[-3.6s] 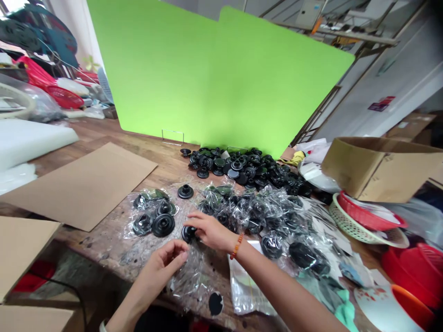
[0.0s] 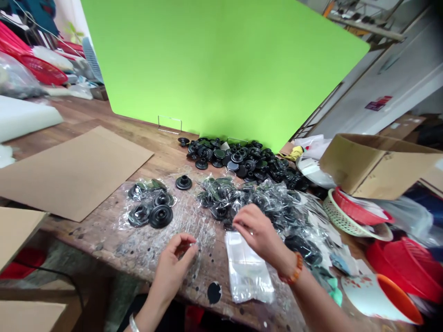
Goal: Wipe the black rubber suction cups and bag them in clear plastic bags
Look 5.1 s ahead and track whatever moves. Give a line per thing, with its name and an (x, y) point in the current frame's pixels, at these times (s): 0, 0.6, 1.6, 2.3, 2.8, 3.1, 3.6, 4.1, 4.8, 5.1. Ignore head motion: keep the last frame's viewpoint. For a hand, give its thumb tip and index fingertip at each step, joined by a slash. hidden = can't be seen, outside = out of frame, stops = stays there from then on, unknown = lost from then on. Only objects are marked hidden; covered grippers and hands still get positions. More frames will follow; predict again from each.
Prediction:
black rubber suction cup: (161, 216) (161, 216) (156, 222) (193, 236) (193, 236) (193, 236) (193, 236) (191, 225) (203, 247) (198, 251)
clear plastic bag: hidden hidden (175, 281) (192, 264) (178, 276) (178, 274) (183, 268) (189, 258) (198, 286) (197, 285)
left hand: (199, 246)/(196, 245) (233, 265)/(238, 276) (174, 275)/(182, 259) (193, 244)/(189, 243) (186, 244)/(179, 254) (182, 242)/(174, 256) (180, 248)/(177, 258) (196, 254)/(199, 257) (195, 244)/(193, 244) (195, 241)/(193, 236)
right hand: (235, 216)/(232, 218) (249, 263)/(249, 271) (163, 223)/(153, 218) (196, 248)/(193, 256) (200, 283)/(200, 274) (192, 268)/(191, 259) (202, 230)/(193, 234) (197, 221)/(200, 217) (207, 233)/(201, 240) (206, 250)/(209, 255)

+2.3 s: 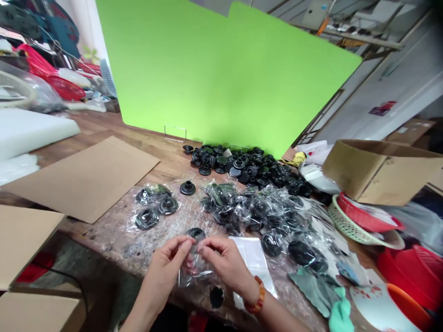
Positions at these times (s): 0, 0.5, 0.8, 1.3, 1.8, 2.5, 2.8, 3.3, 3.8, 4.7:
black rubber suction cup: (196, 236) (196, 236) (196, 236) (196, 236) (194, 226) (206, 248) (201, 252) (203, 265) (197, 269) (201, 243)
clear plastic bag: (195, 265) (182, 276) (182, 273) (186, 267) (193, 258) (201, 286) (200, 285) (195, 290) (198, 297) (196, 247)
left hand: (196, 244)/(193, 243) (189, 244)/(183, 253) (185, 242)/(179, 255) (183, 247)/(181, 257) (199, 254)/(202, 256) (198, 245)/(196, 245) (198, 242)/(196, 237) (202, 246)/(206, 247) (199, 248)/(202, 247) (184, 234)/(183, 240)
right hand: (199, 247)/(196, 256) (202, 281)/(202, 273) (194, 266)/(194, 258) (204, 232)/(197, 236) (200, 222)/(203, 219) (209, 233)/(204, 241) (208, 251)/(211, 255) (211, 243)/(213, 250) (212, 272)/(212, 272) (202, 226)/(206, 225)

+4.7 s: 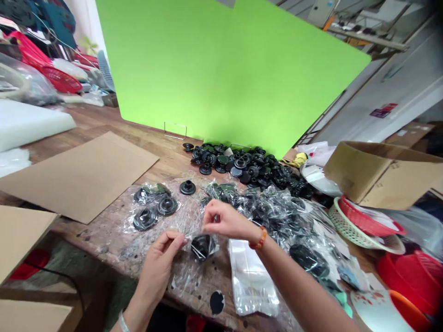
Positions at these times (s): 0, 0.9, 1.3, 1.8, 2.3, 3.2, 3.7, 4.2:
black rubber suction cup: (201, 246) (190, 222) stops
clear plastic bag: (197, 251) (189, 226) stops
black rubber suction cup: (188, 187) (209, 264) (211, 266) (207, 255) (207, 255) (207, 255) (207, 255) (214, 236)
clear plastic bag: hidden hidden hidden hidden (236, 314) (194, 313) (209, 320) (194, 283)
left hand: (184, 238)/(184, 244) (192, 239)/(195, 235) (211, 273)/(208, 260) (233, 284)/(234, 292) (240, 288)/(250, 289) (209, 268)/(204, 279) (197, 284)/(199, 289) (188, 268)/(188, 271)
right hand: (203, 230)/(208, 228) (215, 267)/(202, 260) (245, 284)/(247, 286) (251, 271)/(252, 281) outside (218, 280)/(212, 299) (223, 264)/(225, 298) (219, 243)/(214, 233)

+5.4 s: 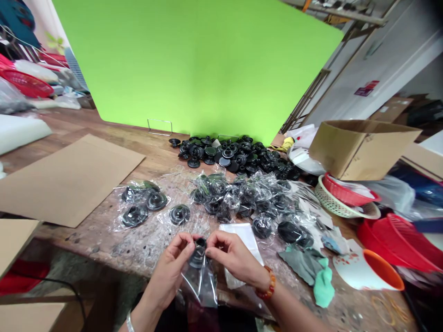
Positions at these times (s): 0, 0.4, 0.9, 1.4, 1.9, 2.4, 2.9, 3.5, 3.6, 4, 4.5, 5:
black rubber suction cup: (198, 254) (195, 270) (211, 264) (207, 268) (188, 260) (174, 254) (170, 248) (168, 228) (161, 225) (151, 238) (154, 240) (161, 244)
clear plastic bag: (201, 279) (197, 282) (206, 268) (209, 269) (189, 259) (176, 251) (172, 254) (171, 241) (163, 238) (150, 245) (154, 246) (161, 249)
bunch of grey cardboard squares: hidden hidden hidden hidden hidden hidden hidden (207, 224) (194, 225) (186, 222) (193, 222) (193, 222)
left hand: (197, 243)/(193, 247) (191, 246)/(188, 253) (178, 243)/(178, 233) (209, 257)/(206, 241) unknown
right hand: (207, 250)/(211, 255) (204, 256)/(204, 254) (210, 260)/(204, 268) (210, 254)/(205, 255) (308, 189)/(307, 189) unknown

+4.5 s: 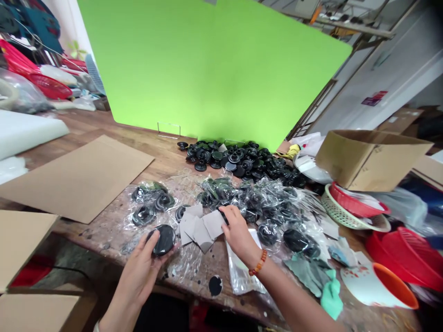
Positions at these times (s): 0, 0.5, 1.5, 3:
black rubber suction cup: (162, 240) (170, 245) (162, 239) (169, 245)
grey cardboard square: hidden (184, 240) (171, 238) hidden
left hand: (160, 231)/(163, 229) (182, 240)/(178, 228) (171, 238)/(165, 231) (166, 228)/(175, 227)
right hand: (228, 225)/(216, 211) (204, 236)/(202, 235) (221, 232)/(214, 227) (180, 248)/(174, 240)

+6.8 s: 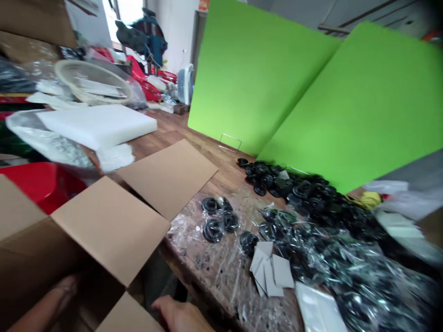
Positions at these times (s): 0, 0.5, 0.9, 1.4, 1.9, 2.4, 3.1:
black rubber suction cup: (248, 243) (248, 243) (248, 243) (248, 243) (248, 243) (248, 243) (228, 230)
clear plastic bag: (246, 245) (246, 245) (246, 245) (246, 245) (246, 245) (246, 245) (227, 234)
black suction cup in clear bag: (213, 230) (213, 230) (213, 230) (214, 229) (214, 231) (218, 246) (204, 252)
grey cardboard square: hidden hidden (284, 269) (292, 273) (251, 267) (229, 248) (209, 246)

